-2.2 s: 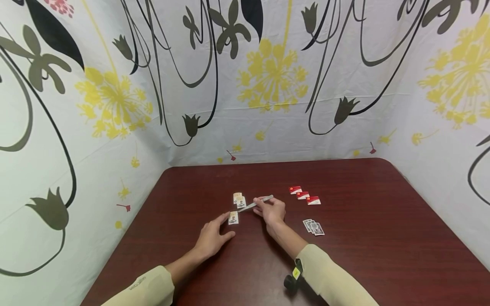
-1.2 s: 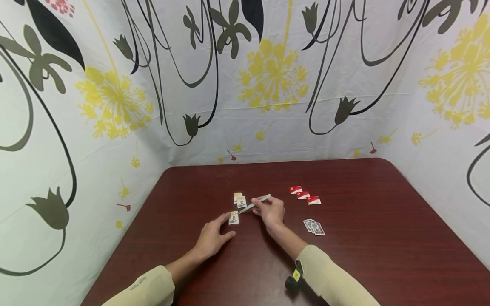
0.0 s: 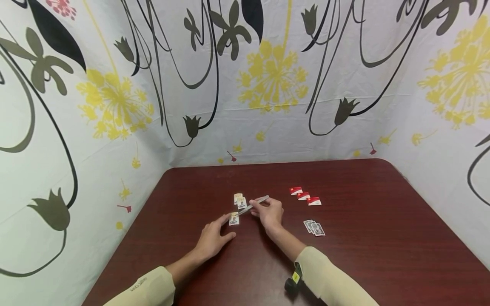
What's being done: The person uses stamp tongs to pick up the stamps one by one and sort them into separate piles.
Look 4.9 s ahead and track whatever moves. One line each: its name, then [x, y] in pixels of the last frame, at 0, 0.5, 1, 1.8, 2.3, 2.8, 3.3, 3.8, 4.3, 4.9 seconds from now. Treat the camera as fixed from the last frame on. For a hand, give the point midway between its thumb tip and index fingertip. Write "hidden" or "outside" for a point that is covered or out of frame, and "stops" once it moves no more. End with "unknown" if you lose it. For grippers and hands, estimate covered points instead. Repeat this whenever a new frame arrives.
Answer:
metal stamp tongs: [253, 206] [253, 213] [253, 213] [254, 213] [256, 214] [257, 215] [256, 212] [256, 207] stops
right hand: [256, 201] [256, 208] [256, 210] [259, 209] [260, 209] [260, 212] [260, 208] [260, 203] stops

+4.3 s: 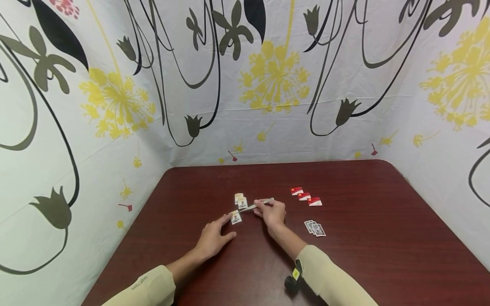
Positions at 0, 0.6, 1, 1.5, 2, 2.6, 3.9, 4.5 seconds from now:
metal stamp tongs: [256, 206] [256, 205] [257, 206] [264, 201] [268, 197] [268, 197] [269, 197] [284, 197]
cream and white postage stamp: [236, 217] [236, 217] [236, 218] [242, 213] [247, 208] stops
right hand: [261, 201] [260, 200] [262, 201] [269, 196] [274, 192] [273, 192] [273, 192] [281, 194]

